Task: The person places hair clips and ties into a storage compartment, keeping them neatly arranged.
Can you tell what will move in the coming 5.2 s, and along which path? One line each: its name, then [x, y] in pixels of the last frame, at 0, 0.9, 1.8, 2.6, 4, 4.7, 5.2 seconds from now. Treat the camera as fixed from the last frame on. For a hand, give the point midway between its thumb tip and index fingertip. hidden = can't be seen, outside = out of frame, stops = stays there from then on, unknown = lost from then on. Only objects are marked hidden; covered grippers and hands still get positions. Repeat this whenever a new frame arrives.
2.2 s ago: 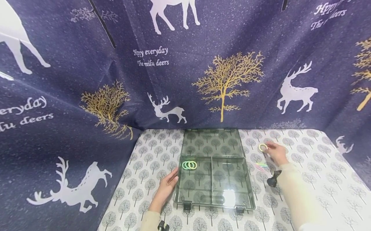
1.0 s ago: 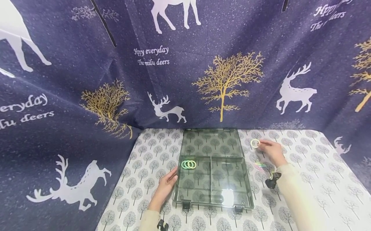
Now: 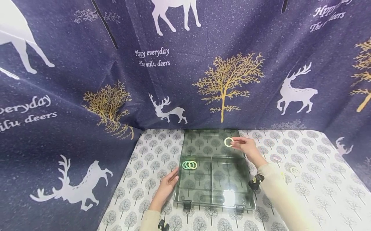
yellow hair tie: [229, 142] [205, 152] [195, 162] [195, 164] stops
right hand: [232, 142] [208, 151] [197, 161] [197, 162] [225, 145] [263, 147] [285, 154]

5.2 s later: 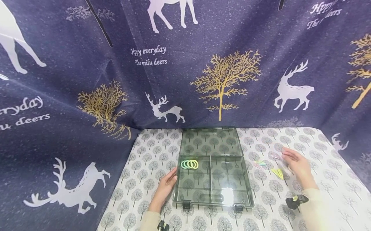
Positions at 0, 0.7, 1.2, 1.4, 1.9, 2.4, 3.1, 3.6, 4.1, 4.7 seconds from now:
cream hair tie: [293, 167] [293, 167] [291, 168] [292, 168] [290, 165] [283, 157] [254, 147] [231, 143] [214, 146] [199, 156]
right hand: [283, 152] [293, 162] [291, 167] [290, 168] [295, 164] [285, 156] [257, 145] [232, 142] [216, 146] [201, 155]

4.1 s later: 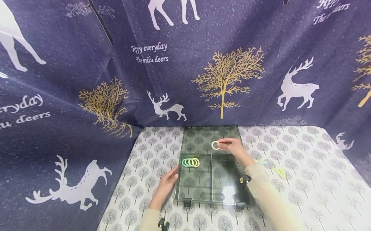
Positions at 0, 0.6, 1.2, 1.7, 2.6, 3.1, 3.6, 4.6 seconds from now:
cream hair tie: [216, 145] [200, 155] [197, 160] [197, 161] [199, 162] stops
right hand: [218, 144] [202, 153] [198, 159] [200, 160] [200, 157] [216, 148] [249, 145] [278, 154]

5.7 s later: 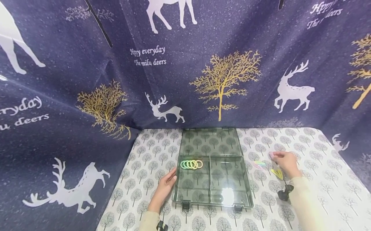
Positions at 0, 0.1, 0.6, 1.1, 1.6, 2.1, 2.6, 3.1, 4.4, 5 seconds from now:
light pink hair clip: [271, 156] [271, 155] [262, 149] [245, 146] [225, 152] [217, 159] [214, 164] [213, 166] stops
right hand: [274, 157] [273, 155] [261, 147] [245, 145] [226, 153] [217, 159] [214, 164] [214, 167] [214, 166] [238, 151]

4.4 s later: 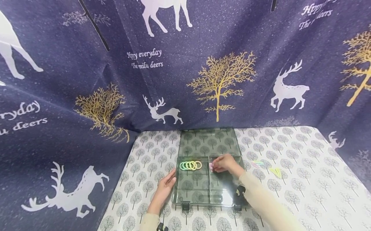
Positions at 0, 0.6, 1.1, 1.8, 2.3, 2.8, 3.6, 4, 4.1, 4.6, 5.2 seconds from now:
light green hair clip: [257, 161] [257, 161] [257, 161] [256, 160] [255, 154] [239, 150] [220, 162] [216, 165] stops
right hand: [213, 166] [236, 150] [254, 152] [257, 161] [256, 155] [241, 149] [220, 163] [216, 166] stops

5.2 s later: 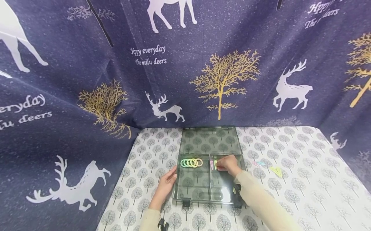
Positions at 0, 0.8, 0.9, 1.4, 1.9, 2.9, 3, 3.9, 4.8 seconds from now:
light blue hair clip: [261, 163] [261, 163] [261, 163] [261, 163] [261, 163] [257, 159] [257, 158] [249, 149] [225, 153]
right hand: [217, 165] [221, 158] [224, 155] [247, 145] [258, 155] [260, 162] [260, 161] [251, 150] [226, 153]

